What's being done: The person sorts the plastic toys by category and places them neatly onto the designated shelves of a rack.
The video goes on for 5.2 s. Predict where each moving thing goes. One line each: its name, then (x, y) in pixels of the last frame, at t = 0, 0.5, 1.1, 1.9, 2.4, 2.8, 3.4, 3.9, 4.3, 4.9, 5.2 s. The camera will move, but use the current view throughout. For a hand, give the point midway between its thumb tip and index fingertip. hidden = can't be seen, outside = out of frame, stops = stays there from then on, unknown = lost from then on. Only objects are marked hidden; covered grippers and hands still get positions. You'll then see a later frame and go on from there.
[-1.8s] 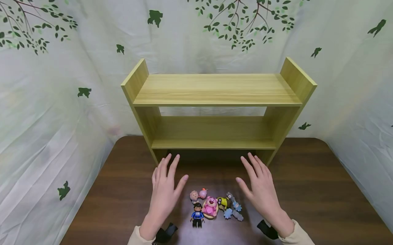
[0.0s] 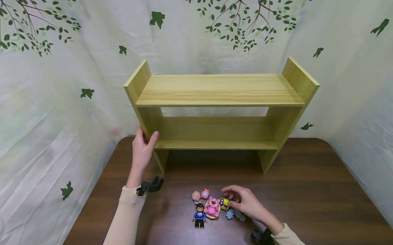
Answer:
yellow minion toy: (225, 203) (225, 203) (225, 202) (227, 193) (225, 187) (222, 181) (216, 176) (211, 173) (204, 158) (194, 142) (190, 138)
right hand: (218, 197) (218, 197) (218, 199) (220, 191) (218, 186) (215, 179) (210, 174) (206, 171) (199, 157) (189, 140) (185, 135)

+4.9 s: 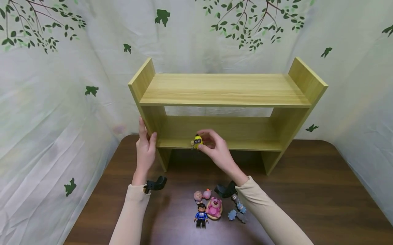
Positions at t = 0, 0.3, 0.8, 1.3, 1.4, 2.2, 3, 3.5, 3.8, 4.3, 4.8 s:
yellow minion toy: (198, 142) (194, 138) (188, 134) (183, 130) (183, 130) (177, 131) stops
right hand: (192, 140) (188, 135) (181, 131) (178, 127) (176, 127) (172, 129) (168, 129) (168, 130) (168, 130) (173, 130) (181, 131)

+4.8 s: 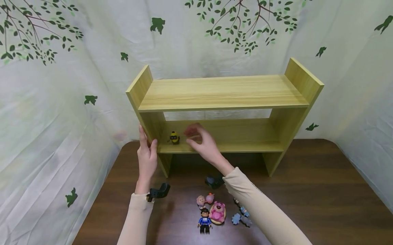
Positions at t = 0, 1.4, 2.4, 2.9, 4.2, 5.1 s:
small gray animal figurine: (236, 201) (236, 201) (236, 201) (236, 201) (236, 193) (227, 186)
right hand: (180, 135) (212, 163) (227, 180) (229, 192) (229, 193) (220, 184)

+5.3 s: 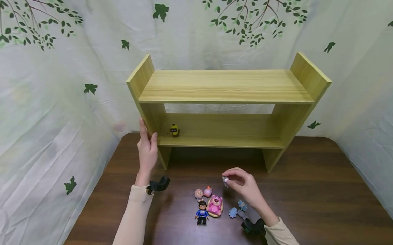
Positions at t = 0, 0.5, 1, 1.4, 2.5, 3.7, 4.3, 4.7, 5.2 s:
small gray animal figurine: (226, 181) (222, 174) (215, 161) (208, 149) (198, 136) (194, 131) (192, 132) (191, 132) (184, 132)
right hand: (218, 178) (216, 172) (209, 159) (201, 146) (191, 132) (187, 128) (184, 130) stops

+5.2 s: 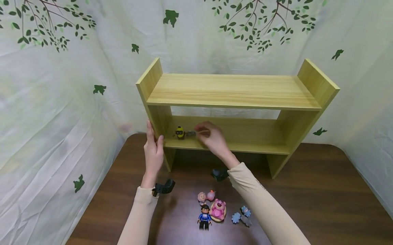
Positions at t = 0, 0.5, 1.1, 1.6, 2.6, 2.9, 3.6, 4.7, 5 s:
small gray animal figurine: (190, 134) (190, 134) (194, 132) (199, 132) (201, 132) (201, 130) (203, 129) (199, 134) (199, 134)

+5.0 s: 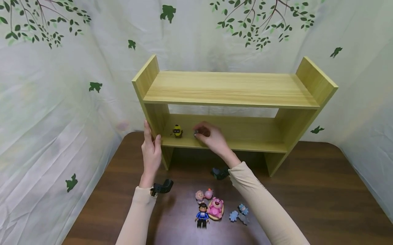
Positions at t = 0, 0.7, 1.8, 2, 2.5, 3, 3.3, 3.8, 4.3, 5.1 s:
small gray animal figurine: (196, 133) (196, 135) (198, 139) (198, 139) (198, 139) (198, 139) (198, 139) (198, 139) (197, 142) (197, 137)
right hand: (188, 132) (188, 133) (193, 128) (196, 128) (203, 139) (207, 156) (208, 160) (200, 147) (193, 140) (189, 137)

